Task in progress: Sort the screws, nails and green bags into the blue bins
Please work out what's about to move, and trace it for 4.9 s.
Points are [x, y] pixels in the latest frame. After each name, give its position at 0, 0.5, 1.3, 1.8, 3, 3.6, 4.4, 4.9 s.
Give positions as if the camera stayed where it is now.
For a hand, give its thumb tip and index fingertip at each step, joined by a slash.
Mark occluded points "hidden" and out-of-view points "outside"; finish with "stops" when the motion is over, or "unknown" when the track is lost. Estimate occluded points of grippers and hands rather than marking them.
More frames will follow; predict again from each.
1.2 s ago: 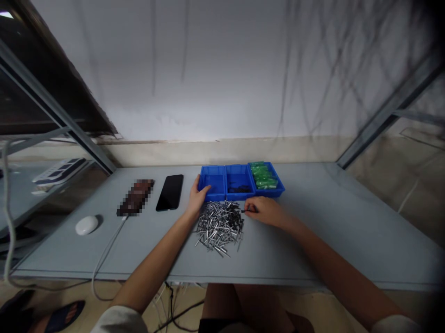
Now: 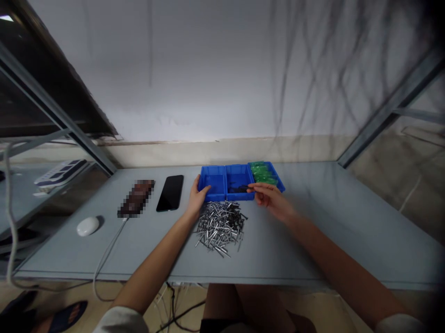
black screw: hidden hidden [244, 214] [242, 207] [250, 193] [250, 189] hidden hidden
right hand: [253, 188]/[248, 187] [248, 190]/[244, 188] [249, 215]/[246, 216] [248, 209]/[242, 209] [248, 194]/[250, 194] [251, 189]/[250, 189] [246, 198]/[242, 192] [245, 215]/[241, 217]

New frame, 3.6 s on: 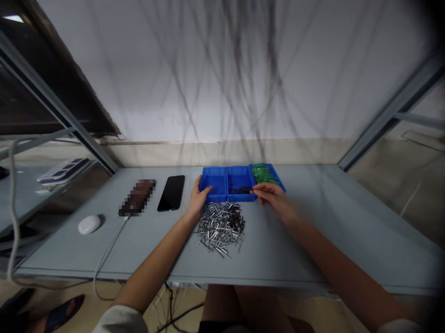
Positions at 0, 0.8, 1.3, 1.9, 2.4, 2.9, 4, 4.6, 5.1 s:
black screw: hidden hidden [243, 216] [244, 214] [245, 208] [251, 192] hidden hidden hidden
right hand: [253, 190]/[252, 190] [247, 199]/[243, 193] [246, 216]/[241, 218] [246, 214]/[244, 217] [244, 208]/[244, 209] [252, 192]/[251, 192] [246, 198]/[244, 196] [245, 217]/[242, 217] [244, 219]/[241, 219]

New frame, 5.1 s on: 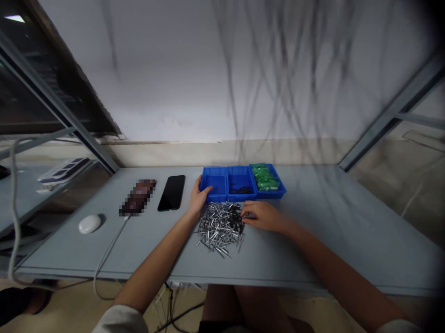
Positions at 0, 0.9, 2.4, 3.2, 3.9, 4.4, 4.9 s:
black screw: [242, 218] [244, 217] [250, 192] hidden hidden hidden hidden
black screw: hidden hidden hidden hidden [240, 214] [243, 205] [255, 187]
right hand: [244, 219]/[241, 219] [247, 220]/[244, 219] [252, 192]/[249, 192] [245, 211]/[241, 208] [243, 216]/[241, 216] [244, 205]/[244, 204] [256, 188]/[255, 186]

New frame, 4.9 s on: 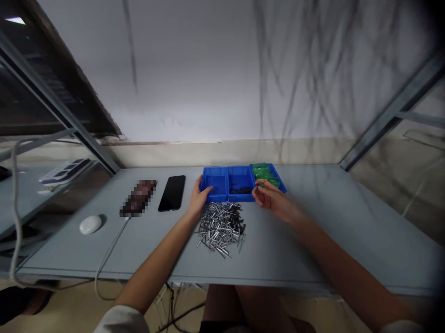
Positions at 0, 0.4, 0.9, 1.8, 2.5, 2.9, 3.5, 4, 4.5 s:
black screw: hidden hidden hidden hidden [245, 227] [243, 225] [246, 218] [253, 192] [251, 191]
right hand: [257, 187]/[256, 186] [256, 189]/[249, 182] [252, 195]/[247, 189] [244, 204]/[239, 199] [251, 230]/[246, 229] [246, 228]/[242, 228] [244, 216]/[244, 216] [254, 191]/[251, 187] [253, 193]/[251, 188]

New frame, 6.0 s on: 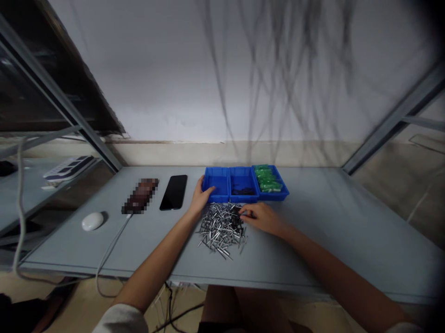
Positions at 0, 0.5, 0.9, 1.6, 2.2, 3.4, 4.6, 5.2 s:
black screw: [241, 215] [242, 216] [244, 215] [246, 209] [250, 202] [251, 194] hidden hidden
right hand: [242, 217]/[238, 215] [244, 218]/[244, 218] [246, 217]/[245, 218] [246, 211]/[239, 206] [250, 202]/[249, 202] [253, 193]/[254, 194] [243, 217]/[238, 215] [247, 216]/[244, 215]

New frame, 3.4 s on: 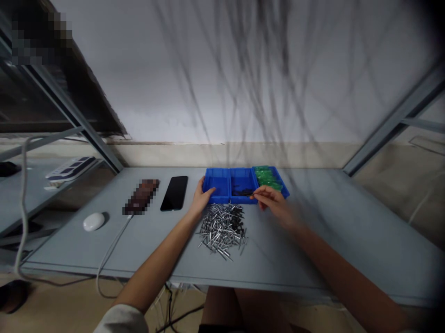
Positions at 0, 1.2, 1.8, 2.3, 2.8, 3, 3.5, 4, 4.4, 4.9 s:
black screw: hidden [241, 215] [243, 215] [244, 216] [247, 216] [247, 216] [251, 199] [252, 196] [250, 198] [248, 194]
right hand: [254, 194]/[255, 195] [244, 218]/[239, 215] [248, 217]/[245, 216] [249, 216]/[246, 216] [252, 222]/[248, 221] [247, 221]/[247, 221] [253, 199]/[251, 198] [254, 196]/[252, 195] [251, 199]/[249, 199] [252, 196]/[248, 191]

